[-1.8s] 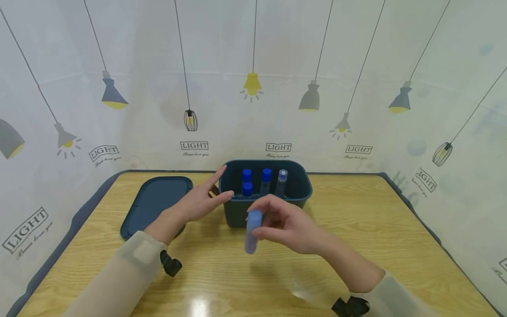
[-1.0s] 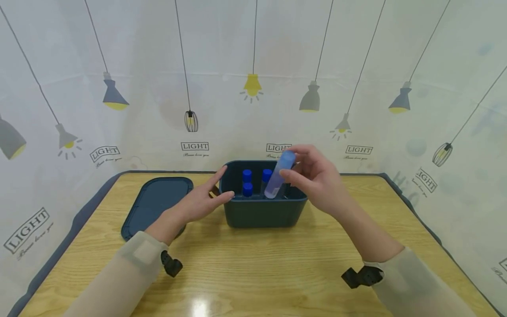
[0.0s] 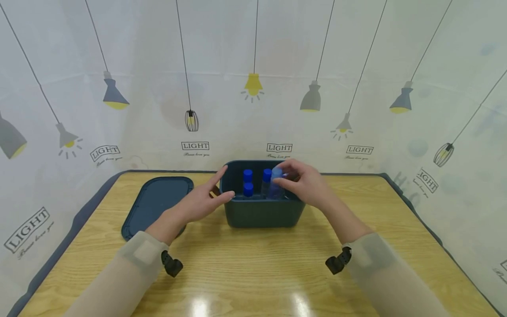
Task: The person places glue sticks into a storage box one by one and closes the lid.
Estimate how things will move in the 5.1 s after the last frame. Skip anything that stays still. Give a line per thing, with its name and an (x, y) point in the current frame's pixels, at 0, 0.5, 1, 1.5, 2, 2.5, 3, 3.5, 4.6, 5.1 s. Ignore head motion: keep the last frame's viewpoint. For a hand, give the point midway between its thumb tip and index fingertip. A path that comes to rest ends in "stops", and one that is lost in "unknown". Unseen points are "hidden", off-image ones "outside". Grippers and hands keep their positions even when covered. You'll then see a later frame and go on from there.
light blue glue stick: (276, 183) (271, 186) (269, 189) stops
left hand: (233, 178) (232, 178) (232, 179) (232, 178) (233, 179) (233, 178) (233, 178) (232, 178) (205, 184) (159, 200)
right hand: (274, 175) (269, 180) (268, 186) (268, 186) (268, 185) (271, 179) (298, 174) (304, 181) stops

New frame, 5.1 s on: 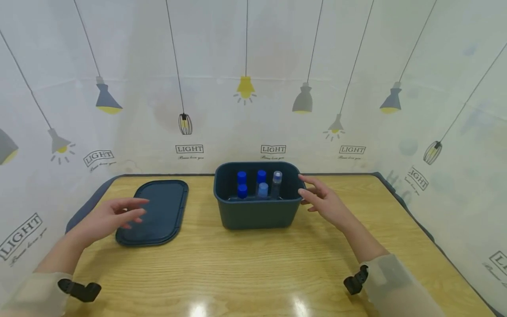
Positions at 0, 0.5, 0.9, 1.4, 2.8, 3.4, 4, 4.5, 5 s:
dark blue storage box lid: (155, 211) (155, 211) (155, 211) (154, 212) (156, 202) (172, 186) (202, 154) (230, 144) (253, 143)
left hand: (153, 203) (128, 225) (131, 226) (128, 225) (134, 201) (148, 180) (176, 151) (204, 140) (226, 140)
right hand: (298, 182) (298, 181) (298, 181) (298, 182) (298, 182) (299, 182) (298, 182) (299, 177) (299, 148)

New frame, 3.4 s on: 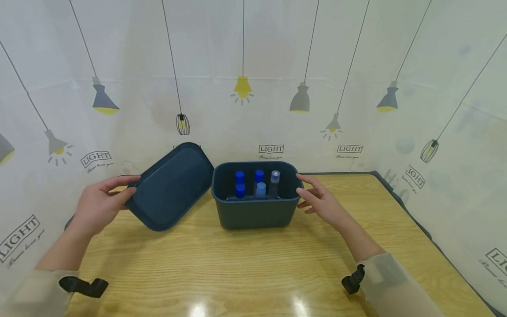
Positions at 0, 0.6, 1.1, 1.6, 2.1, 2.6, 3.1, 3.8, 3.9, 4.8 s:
dark blue storage box lid: (170, 187) (199, 155) (227, 144) (250, 143) (256, 149) (257, 156) (256, 170) (256, 178) stops
left hand: (145, 181) (174, 152) (202, 140) (223, 140) (228, 149) (225, 158) (229, 181) (230, 195) (230, 196) (226, 185)
right hand: (296, 181) (296, 181) (296, 176) (297, 147) (294, 140) (295, 154) (295, 175) (294, 190) (295, 191) (293, 184)

